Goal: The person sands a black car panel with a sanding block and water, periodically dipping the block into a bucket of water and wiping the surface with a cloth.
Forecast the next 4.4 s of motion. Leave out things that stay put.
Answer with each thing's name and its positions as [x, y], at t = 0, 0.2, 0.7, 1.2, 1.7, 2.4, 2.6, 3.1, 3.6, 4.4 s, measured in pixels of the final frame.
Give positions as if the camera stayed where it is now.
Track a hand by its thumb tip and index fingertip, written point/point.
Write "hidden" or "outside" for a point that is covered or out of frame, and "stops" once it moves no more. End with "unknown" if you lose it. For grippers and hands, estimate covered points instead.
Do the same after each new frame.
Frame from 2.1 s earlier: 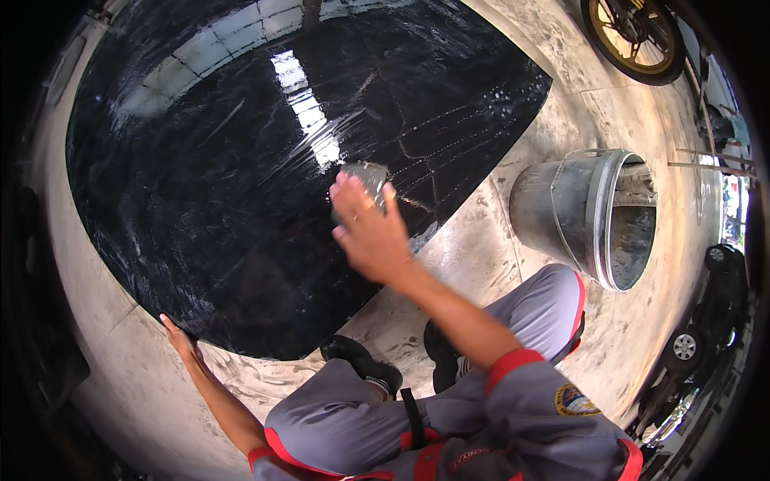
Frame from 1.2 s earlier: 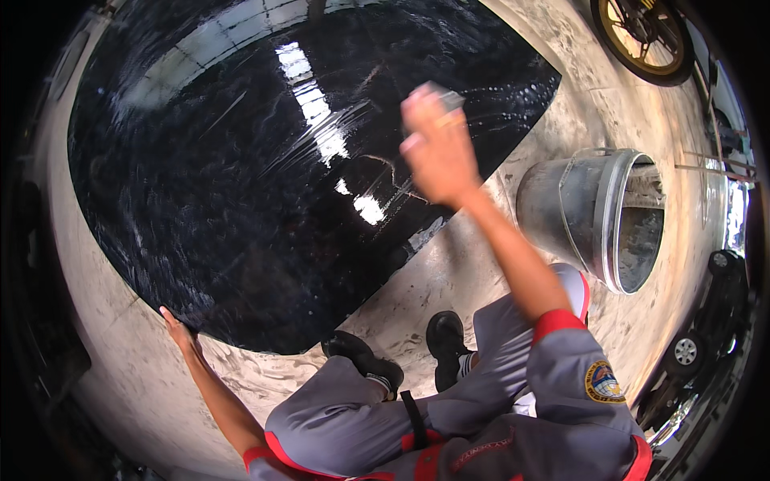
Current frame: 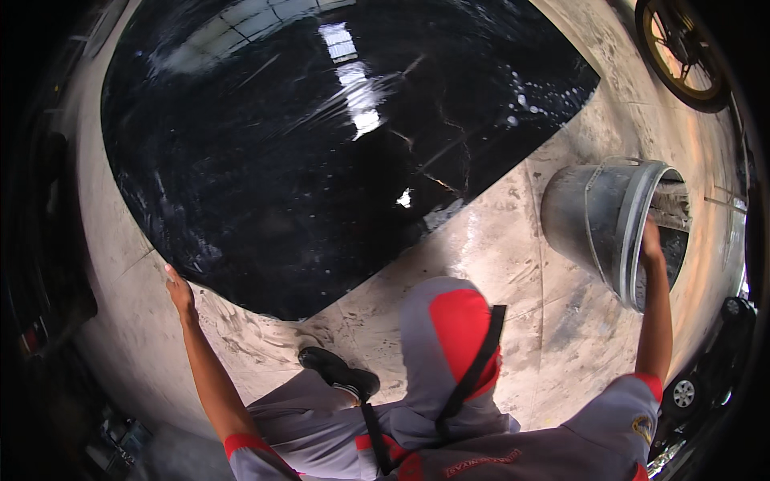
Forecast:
grey sandpaper pad: [687, 218] [688, 222] [449, 116] [318, 193] [346, 148] [319, 208] [426, 148] [397, 231] [404, 227] [411, 200]
black car hood panel: [316, 129] [320, 125] [299, 131] [279, 119] [277, 114] [276, 118] [289, 117] [289, 117] [304, 105] [304, 100]
left hand: [178, 256]/[182, 268] [174, 236]/[182, 250] [173, 228]/[186, 229] [170, 232]/[183, 233] [172, 229]/[186, 235] [169, 230]/[184, 239] [175, 226]/[189, 231] stops
right hand: [644, 216]/[634, 215] [689, 212]/[692, 200] [401, 132]/[439, 105] [275, 215]/[326, 170] [287, 194]/[336, 147] [276, 240]/[314, 193] [345, 176]/[411, 142] [348, 239]/[413, 208] [349, 240]/[414, 210] [351, 222]/[415, 188]

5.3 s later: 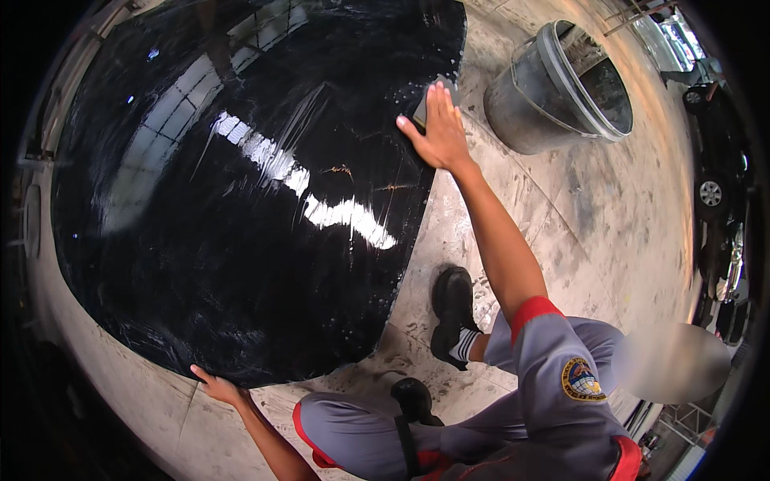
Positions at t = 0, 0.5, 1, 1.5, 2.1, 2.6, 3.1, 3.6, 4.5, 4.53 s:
grey sandpaper pad: [437, 102] [423, 94] [350, 180] [325, 217] [320, 123] [335, 166] [566, 110] [579, 129] [536, 255] [530, 229]
grey plastic bucket: [558, 91] [558, 91] [558, 91] [558, 91] [558, 91] [558, 91] [559, 100] [573, 113] [511, 245] [521, 238]
black car hood panel: [250, 178] [237, 174] [230, 182] [224, 192] [226, 184] [239, 161] [249, 143] [241, 152] [231, 224] [239, 216]
left hand: [193, 366]/[212, 366] [192, 374]/[209, 372] [193, 378]/[210, 377] [195, 378]/[208, 378] [195, 363]/[211, 365] [190, 359]/[213, 368] [194, 341]/[209, 354] [187, 353]/[205, 364] [190, 364]/[203, 364] [190, 363]/[205, 365]
right hand: [388, 144]/[428, 103] [382, 127]/[416, 89] [321, 223]/[346, 160] [307, 269]/[320, 201] [292, 177]/[302, 125] [365, 179]/[343, 159] [558, 111]/[564, 114] [574, 136]/[569, 128] [531, 254]/[532, 255] [526, 237]/[528, 237]

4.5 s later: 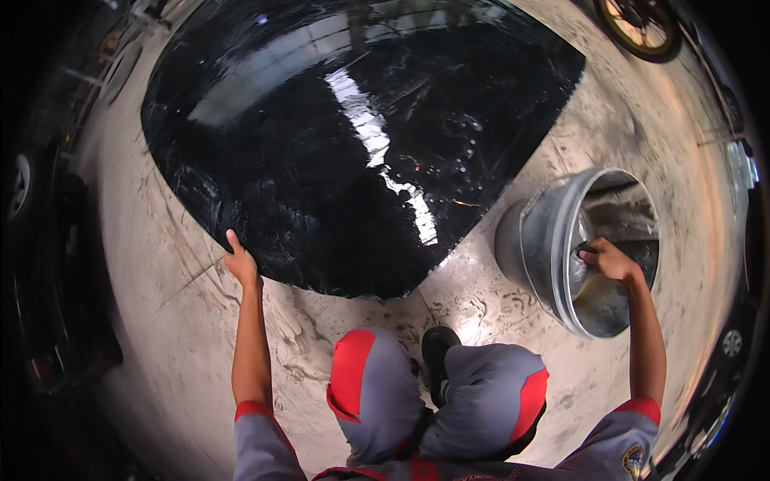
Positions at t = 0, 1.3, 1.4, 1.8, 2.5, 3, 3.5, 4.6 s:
grey sandpaper pad: [585, 257] [488, 127] [409, 164] [382, 180] [448, 114] [373, 167] [360, 173] [369, 198]
grey plastic bucket: [579, 250] [527, 205] stops
black car hood panel: [344, 135] [327, 129] [321, 132] [300, 122] [324, 120] [311, 125] [314, 113] [326, 115]
left hand: [225, 231]/[234, 245] [196, 206]/[208, 214] [195, 208]/[207, 217] [199, 206]/[207, 215] [202, 202]/[213, 213] [198, 205]/[210, 214] [193, 207]/[206, 214] [190, 206]/[207, 215]
right hand: [579, 262]/[580, 265] [445, 134]/[468, 114] [374, 183]/[400, 157] [345, 199]/[374, 173] [396, 137]/[421, 113] [332, 199]/[355, 165] [337, 194]/[355, 159] [344, 216]/[364, 183]

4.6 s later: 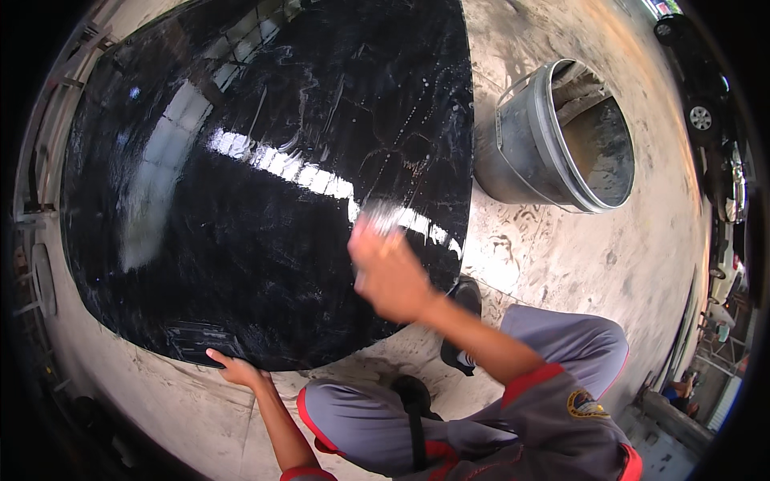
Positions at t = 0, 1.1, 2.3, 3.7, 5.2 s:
grey sandpaper pad: [378, 224] [421, 38] [478, 49] [426, 249] [335, 217]
black car hood panel: [262, 171] [281, 154] [290, 148] [268, 164] [265, 181]
right hand: [366, 255]/[364, 214] [396, 74]/[405, 45] [450, 69]/[465, 48] [413, 266]/[409, 226] [339, 241]/[318, 209]

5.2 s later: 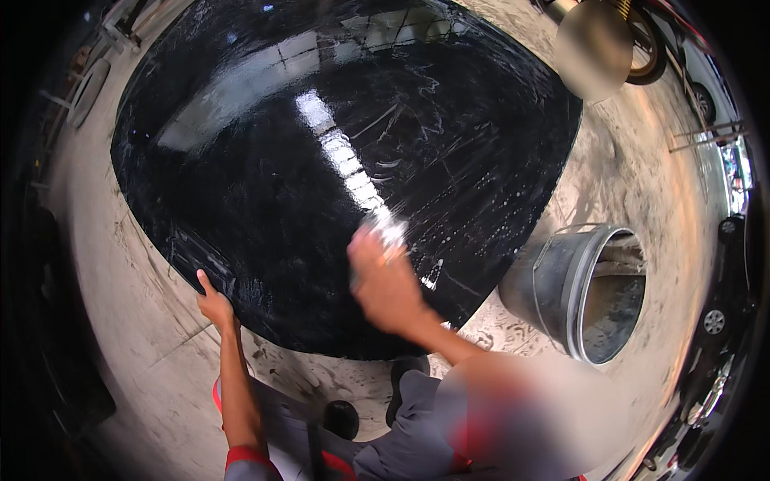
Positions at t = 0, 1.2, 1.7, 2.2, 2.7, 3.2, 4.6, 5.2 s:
grey sandpaper pad: [379, 240] [488, 154] [603, 295] hidden hidden hidden [375, 305] [433, 237]
grey plastic bucket: [575, 291] [575, 291] [575, 291] [575, 280] [549, 354] [522, 387] stops
black car hood panel: [331, 166] [329, 139] [339, 149] [329, 159] [314, 172] [325, 188] [313, 172] [316, 182]
left hand: [199, 269]/[212, 285] [198, 272]/[211, 289] [195, 268]/[208, 284] [196, 262]/[212, 277] [208, 254]/[217, 262] [197, 254]/[209, 267] [201, 264]/[211, 275] [205, 261]/[215, 273]
right hand: [370, 260]/[370, 225] [464, 180]/[477, 149] [589, 315]/[593, 284] [557, 337]/[553, 332] [540, 386]/[538, 375] [505, 386]/[497, 384] [347, 315]/[375, 291] [358, 253]/[423, 235]

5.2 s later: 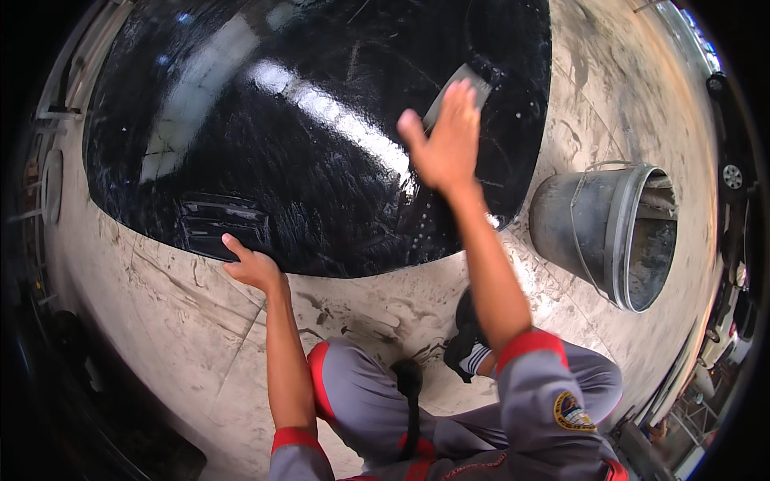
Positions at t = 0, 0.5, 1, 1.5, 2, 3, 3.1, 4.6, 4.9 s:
grey sandpaper pad: [460, 95] [395, 200] [427, 83] [462, 17] [423, 134] [446, 165] [434, 174] [440, 241] [501, 198]
black car hood panel: [313, 106] [303, 112] [306, 101] [312, 90] [307, 105] [316, 122] [315, 118] [328, 130] [331, 123]
right hand: [391, 140]/[447, 101] [350, 235]/[397, 174] [375, 134]/[422, 77] [403, 54]/[449, 24] [373, 186]/[416, 131] [376, 215]/[433, 176] [362, 237]/[418, 193] [387, 264]/[444, 236] [463, 207]/[516, 186]

